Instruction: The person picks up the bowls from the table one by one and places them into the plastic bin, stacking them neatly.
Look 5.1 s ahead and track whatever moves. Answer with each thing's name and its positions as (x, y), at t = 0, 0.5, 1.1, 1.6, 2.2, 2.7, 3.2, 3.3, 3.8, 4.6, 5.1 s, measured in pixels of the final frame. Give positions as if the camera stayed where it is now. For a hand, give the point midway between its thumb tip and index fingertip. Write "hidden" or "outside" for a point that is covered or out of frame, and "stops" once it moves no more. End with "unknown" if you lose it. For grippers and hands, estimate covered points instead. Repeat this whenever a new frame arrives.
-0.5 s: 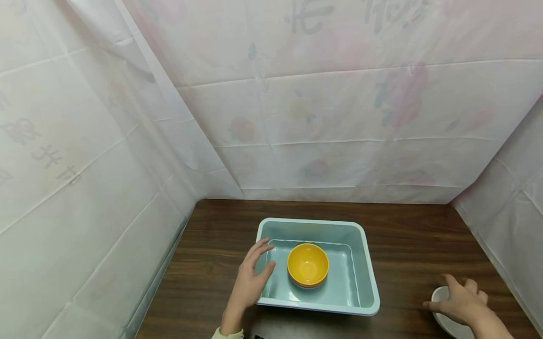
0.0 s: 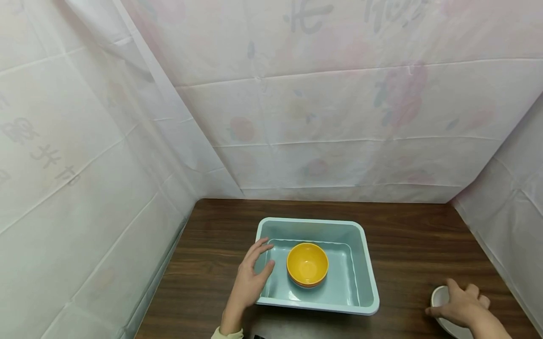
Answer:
white bowl: (457, 309) (452, 304) (439, 284) (430, 271) (421, 261) (416, 254) (409, 247) (408, 246) (404, 242) (394, 237) (390, 234)

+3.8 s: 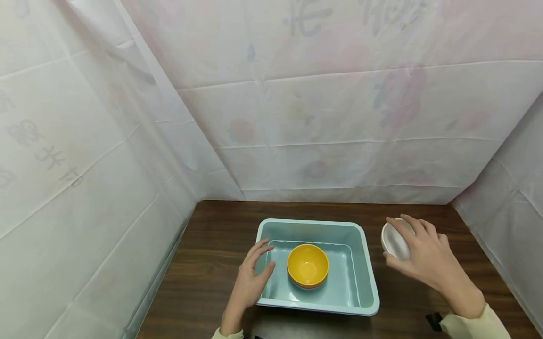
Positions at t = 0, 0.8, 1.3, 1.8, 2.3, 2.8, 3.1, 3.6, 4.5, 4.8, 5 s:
white bowl: (403, 242) (393, 237) (388, 235) (384, 234) (379, 232) (373, 230) (371, 230) (367, 230) (361, 230) (359, 229) (356, 230)
right hand: (380, 237) (371, 233) (366, 232) (362, 231) (356, 229) (349, 227) (347, 228) (344, 228) (338, 229) (335, 229) (333, 229)

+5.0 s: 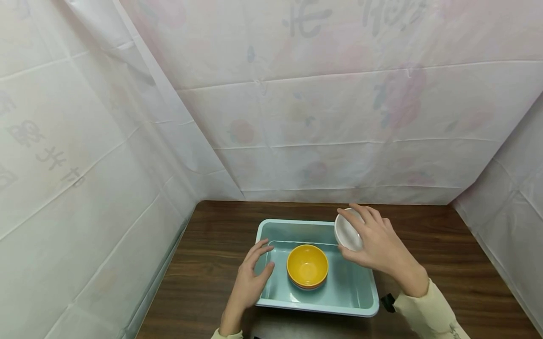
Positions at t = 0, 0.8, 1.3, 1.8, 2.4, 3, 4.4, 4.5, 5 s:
white bowl: (356, 231) (348, 233) (345, 234) (343, 233) (341, 235) (338, 237) (331, 235) (330, 235) (325, 235)
right hand: (332, 230) (325, 233) (321, 235) (319, 234) (318, 237) (314, 238) (308, 237) (307, 237) (301, 237)

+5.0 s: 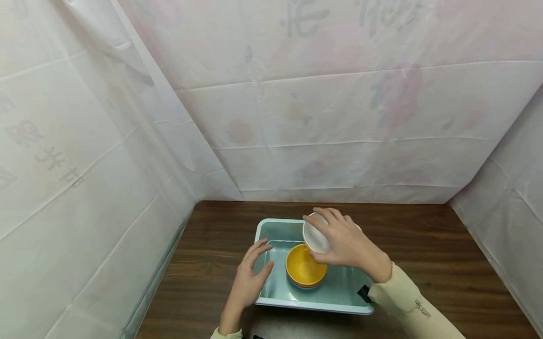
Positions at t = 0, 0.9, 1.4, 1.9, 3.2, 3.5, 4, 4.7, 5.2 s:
white bowl: (323, 234) (318, 237) (317, 240) (315, 242) (311, 247) (310, 248) (309, 252) (307, 258) (307, 260)
right hand: (300, 236) (296, 240) (294, 243) (292, 246) (288, 252) (288, 255) (287, 259) (285, 266) (284, 269)

